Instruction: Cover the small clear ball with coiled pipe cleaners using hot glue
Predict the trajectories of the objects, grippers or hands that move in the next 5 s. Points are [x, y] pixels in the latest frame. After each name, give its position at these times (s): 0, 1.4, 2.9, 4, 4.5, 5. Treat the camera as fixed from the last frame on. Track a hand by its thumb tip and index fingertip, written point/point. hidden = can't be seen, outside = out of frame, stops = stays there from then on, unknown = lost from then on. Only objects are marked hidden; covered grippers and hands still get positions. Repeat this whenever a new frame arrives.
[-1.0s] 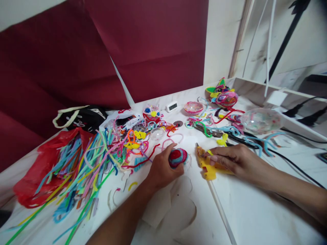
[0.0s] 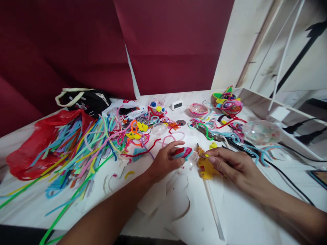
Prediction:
yellow pipe cleaner: [207, 156] [219, 142] [210, 163] stops
left hand: [186, 162]/[186, 145] [185, 159]/[182, 142] [190, 170]/[186, 142] [191, 172]/[187, 146] [191, 172]/[188, 148] [192, 173]/[191, 151]
right hand: [209, 160]/[205, 164] [215, 147]/[208, 152] [198, 168]/[208, 165] [199, 170]/[208, 166] [198, 172]/[208, 166] [199, 169]/[209, 165]

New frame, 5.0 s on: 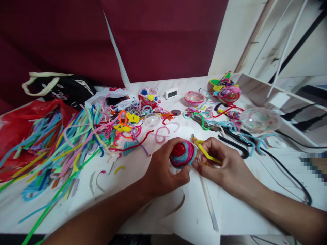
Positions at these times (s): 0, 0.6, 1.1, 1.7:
small clear ball with red, blue and pink coils: [183, 154] [181, 151] [179, 144] [177, 144]
yellow pipe cleaner: [208, 156] [211, 151] [205, 136] [205, 136]
left hand: [186, 167]/[185, 143] [185, 163]/[182, 142] [181, 151]/[177, 136] [181, 151]/[177, 137]
right hand: [194, 163]/[205, 158] [200, 152]/[207, 152] [216, 150]/[209, 146] [220, 167]/[204, 153]

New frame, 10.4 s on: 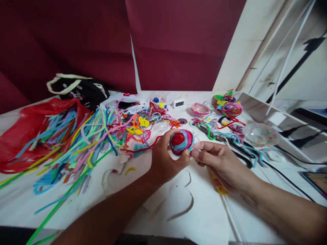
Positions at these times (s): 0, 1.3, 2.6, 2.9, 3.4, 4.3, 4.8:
small clear ball with red, blue and pink coils: [182, 142] [184, 141] [186, 144] [185, 143] [177, 133] [174, 134] [178, 140]
yellow pipe cleaner: [194, 155] [194, 155] [194, 155] [194, 155] [194, 155] [192, 158] [210, 150]
left hand: [185, 152]/[180, 133] [187, 152]/[182, 133] [188, 154]/[183, 135] [188, 152]/[183, 134] [179, 139]/[173, 126] [177, 137]/[170, 126] [181, 145]/[176, 130]
right hand: [192, 154]/[193, 154] [191, 153]/[195, 153] [192, 153]/[196, 155] [192, 153]/[194, 155] [200, 143]/[196, 142] [189, 140]/[189, 139] [199, 124]/[205, 130]

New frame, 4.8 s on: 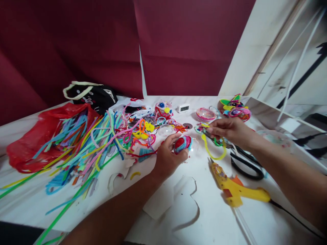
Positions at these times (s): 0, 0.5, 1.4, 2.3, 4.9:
small clear ball with red, blue and pink coils: [184, 146] [194, 155] [197, 159] [194, 157] [192, 156]
yellow hot glue gun: [234, 189] [234, 189] [234, 189] [231, 188] [251, 185]
yellow pipe cleaner: [217, 158] [235, 174] [215, 163] [239, 153] [239, 153]
left hand: [187, 151]/[182, 136] [195, 164]/[191, 142] [198, 170]/[195, 146] [196, 166]/[193, 144] [194, 166]/[191, 143]
right hand: [206, 130]/[212, 136] [226, 158]/[226, 163] [221, 171]/[215, 170] [252, 199]/[231, 181] [252, 195]/[238, 168]

